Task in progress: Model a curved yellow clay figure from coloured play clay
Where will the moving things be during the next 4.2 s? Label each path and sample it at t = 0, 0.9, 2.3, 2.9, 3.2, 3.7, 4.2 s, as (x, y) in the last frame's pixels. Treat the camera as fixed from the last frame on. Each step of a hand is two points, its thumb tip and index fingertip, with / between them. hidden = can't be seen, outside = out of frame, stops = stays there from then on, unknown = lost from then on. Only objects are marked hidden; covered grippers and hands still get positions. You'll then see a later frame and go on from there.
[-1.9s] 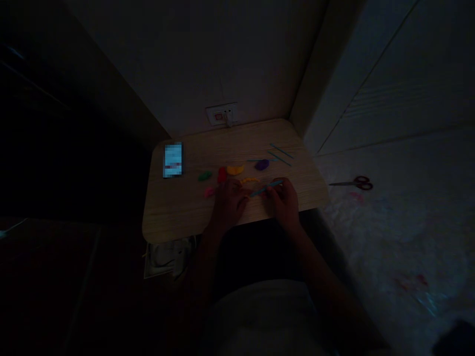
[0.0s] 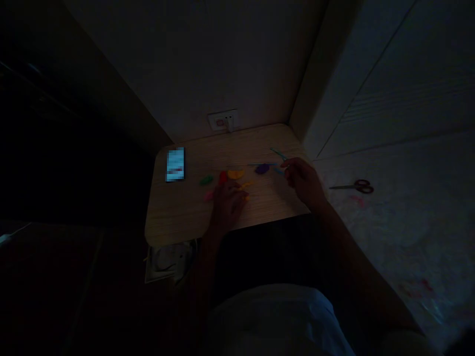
thin teal sculpting tool: (282, 166) (264, 191) (262, 196) (261, 197) (267, 188) (266, 186) (262, 186)
right hand: (289, 167)/(281, 167) (267, 189)/(261, 197) (256, 198)/(255, 202) (255, 199)/(254, 202) (264, 189)/(266, 194) (263, 184)/(263, 186) (259, 185)/(259, 185)

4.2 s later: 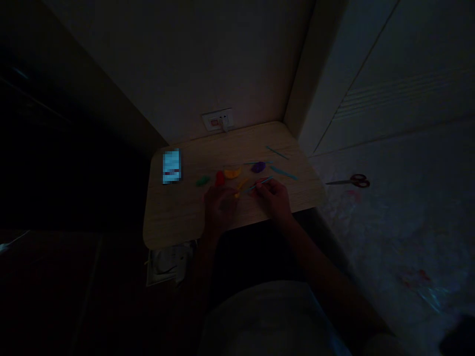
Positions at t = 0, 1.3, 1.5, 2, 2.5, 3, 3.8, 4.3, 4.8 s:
thin teal sculpting tool: (258, 185) (257, 187) (257, 188) (267, 185) (261, 189) (269, 183) (273, 183) (279, 181) (291, 170)
left hand: (237, 198)/(236, 193) (237, 198)/(237, 194) (237, 198)/(237, 194) (236, 198)/(236, 194) (237, 198)/(237, 194) (237, 199)/(240, 194) (229, 209)/(236, 202) (234, 205)/(234, 203) (231, 210)/(228, 203)
right hand: (255, 184)/(256, 184) (253, 189)/(252, 187) (253, 189)/(251, 188) (257, 186)/(260, 188) (251, 190)/(254, 191) (265, 181)/(267, 184) (271, 180)/(273, 183) (276, 177)/(275, 182) (294, 172)/(294, 168)

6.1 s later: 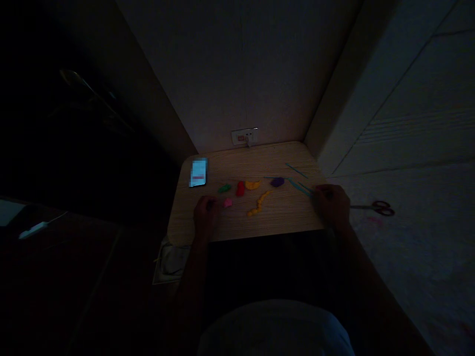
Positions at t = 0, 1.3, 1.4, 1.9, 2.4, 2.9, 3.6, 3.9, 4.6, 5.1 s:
pink clay lump: (228, 202) (225, 204) (222, 203) stops
green clay lump: (224, 188) (224, 188) (224, 188) (224, 188) (224, 188) (224, 188) (224, 188) (224, 188) (224, 189) (279, 209)
left hand: (215, 202)/(216, 201) (227, 206)/(225, 202) (224, 205)/(223, 201) (220, 202)/(219, 195) (222, 205)/(223, 200) (222, 205)/(223, 200) (222, 204)/(223, 200) (222, 205)/(223, 199) (226, 190)/(224, 186) (285, 213)/(278, 206)
right hand: (316, 190)/(316, 189) (317, 192)/(318, 191) (317, 192)/(318, 191) (316, 192)/(316, 191) (316, 192)/(317, 191) (316, 192)/(316, 191) (317, 192)/(316, 191) (316, 192)/(316, 191) (316, 192)/(316, 191) (292, 195)/(288, 196)

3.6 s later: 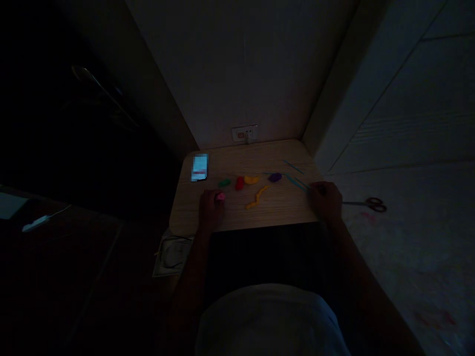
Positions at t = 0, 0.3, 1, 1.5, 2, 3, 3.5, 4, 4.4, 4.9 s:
green clay lump: (223, 182) (223, 182) (224, 183) (276, 202) (271, 202) (270, 201) (269, 200) (269, 200) (270, 201) (278, 202)
left hand: (222, 198)/(223, 194) (222, 199)/(223, 193) (226, 184)/(224, 180) (281, 205)/(274, 199) (279, 205)/(274, 200) (277, 205)/(270, 196) (274, 204)/(269, 195) (274, 203)/(269, 198) (276, 203)/(270, 202) (276, 201)/(273, 207)
right hand: (313, 187)/(312, 187) (312, 188)/(312, 187) (311, 187)/(312, 187) (288, 189)/(285, 190) (275, 201)/(272, 198) (275, 198)/(276, 203) (274, 204)/(273, 195) (273, 203)/(272, 198) (277, 196)/(277, 199) (281, 192)/(282, 206)

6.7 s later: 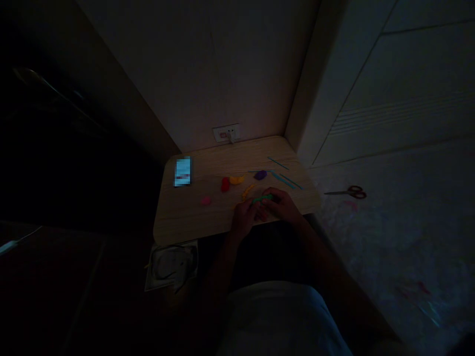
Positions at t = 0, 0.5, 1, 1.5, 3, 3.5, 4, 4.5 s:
left hand: (261, 199)/(263, 210) (264, 202)/(261, 203) (260, 199)/(259, 204) (257, 200)/(259, 197) (260, 202)/(257, 206) (252, 199)/(255, 203) (255, 201)/(250, 199) (252, 200)/(251, 203)
right hand: (261, 201)/(265, 201) (262, 196)/(268, 210) (263, 199)/(266, 193) (255, 203)/(256, 198) (261, 201)/(263, 203) (267, 195)/(265, 197) (254, 207)/(255, 189) (265, 195)/(260, 187)

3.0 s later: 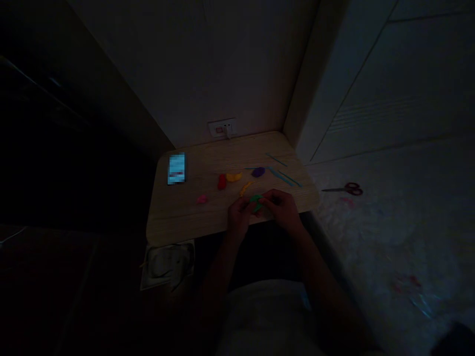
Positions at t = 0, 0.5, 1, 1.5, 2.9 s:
green clay lump: (257, 202) (257, 199) (255, 195) (264, 190) (267, 195)
left hand: (258, 200)/(255, 205) (249, 197)/(252, 202) (253, 199)/(247, 197) (250, 199)/(248, 201) (249, 198)/(255, 209)
right hand: (258, 199)/(260, 201) (265, 193)/(263, 196) (252, 206)/(253, 187) (263, 193)/(257, 185) (267, 186)/(264, 183)

